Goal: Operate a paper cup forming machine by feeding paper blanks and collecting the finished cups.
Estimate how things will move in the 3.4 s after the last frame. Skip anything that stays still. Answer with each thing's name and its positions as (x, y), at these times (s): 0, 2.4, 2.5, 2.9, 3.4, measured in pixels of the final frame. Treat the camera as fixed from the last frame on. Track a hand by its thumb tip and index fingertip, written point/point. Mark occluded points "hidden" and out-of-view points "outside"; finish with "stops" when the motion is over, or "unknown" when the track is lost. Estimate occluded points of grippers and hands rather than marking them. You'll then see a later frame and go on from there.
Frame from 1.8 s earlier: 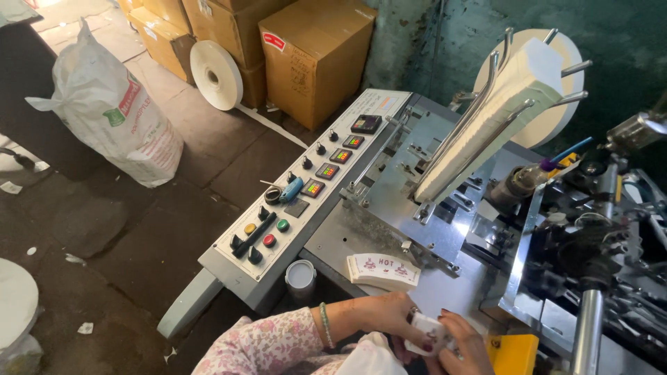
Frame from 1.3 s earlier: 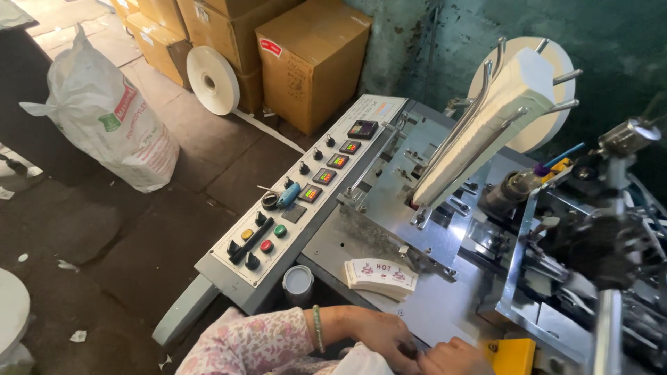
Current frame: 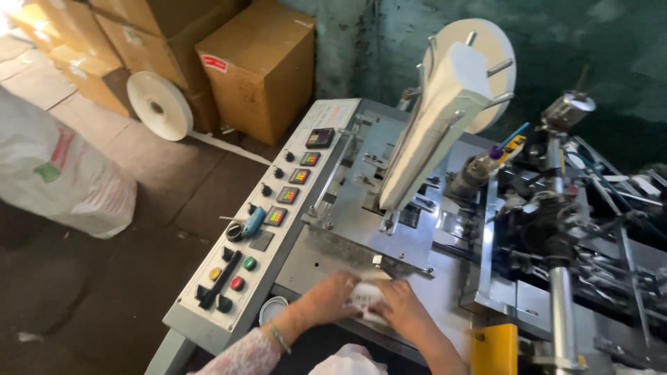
stack of printed paper cup blanks: (373, 302) hidden hidden (442, 284) (437, 286)
left hand: (358, 315)/(357, 282) (381, 321)/(374, 306) (373, 323)/(365, 324) (369, 329)/(366, 327) (408, 287)/(403, 284)

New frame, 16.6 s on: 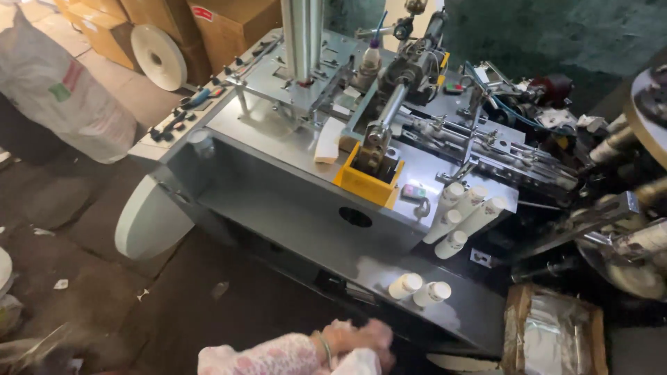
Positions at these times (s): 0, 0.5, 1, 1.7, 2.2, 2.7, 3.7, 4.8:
stack of paper cups: (450, 245) (450, 245) (450, 245) (450, 245) (450, 245) (472, 206) (503, 272) (466, 279)
stack of paper cups: (443, 226) (443, 226) (443, 226) (443, 226) (443, 226) (443, 226) (484, 284) (445, 282)
left hand: (387, 341)/(388, 340) (376, 304)/(376, 303) (368, 270)/(365, 268) (406, 254)/(403, 237) (404, 253)/(400, 238) (381, 271)/(382, 265) (475, 289)/(465, 267) (445, 279)/(440, 285)

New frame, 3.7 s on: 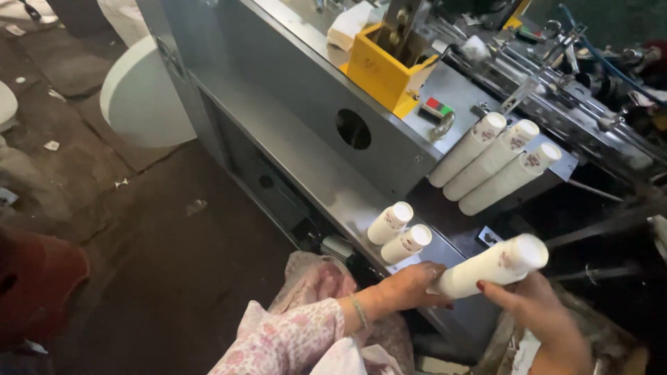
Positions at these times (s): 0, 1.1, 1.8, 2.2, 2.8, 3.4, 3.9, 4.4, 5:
long stack of paper cups: (510, 179) (510, 179) (510, 179) (510, 179) (510, 179) (510, 179) (510, 179) (508, 192) (491, 306)
stack of paper cups: (495, 266) (428, 257) (478, 265) (407, 260) (400, 254) (457, 252) (523, 159) hidden hidden
stack of paper cups: (459, 281) (397, 261) (418, 222) stops
left hand: (447, 304)/(443, 272) (412, 278)/(403, 286) (429, 269)/(423, 278) (384, 274)/(385, 278) (413, 276)/(406, 287) (402, 290)/(394, 293) (421, 286)/(421, 288) (420, 292)/(422, 288) (440, 317)/(438, 295)
right hand: (484, 286)/(490, 259) (435, 282)/(451, 262) (466, 281)/(479, 268) (405, 282)/(423, 274) (431, 277)/(450, 258) (482, 278)/(502, 270) (540, 187)/(570, 177) (497, 187)/(535, 172) (481, 324)/(488, 277)

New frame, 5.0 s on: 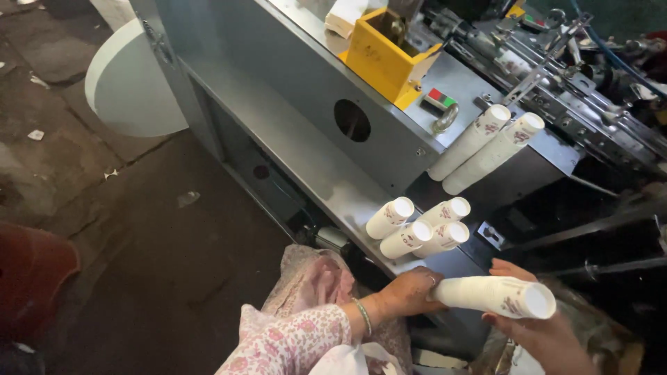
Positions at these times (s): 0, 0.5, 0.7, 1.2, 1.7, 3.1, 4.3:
long stack of paper cups: (494, 296) (463, 260) (464, 258) (464, 254) (456, 293) (498, 301) (468, 301)
left hand: (444, 307)/(443, 286) (408, 273)/(400, 272) (416, 266)/(409, 270) (422, 265)/(419, 277) (399, 272)/(399, 275) (447, 303)/(450, 309) (437, 310)/(446, 309)
right hand: (488, 316)/(496, 269) (448, 274)/(462, 245) (447, 272)/(460, 246) (443, 271)/(450, 253) (437, 300)/(452, 286) (494, 310)/(509, 288) (470, 314)/(480, 291)

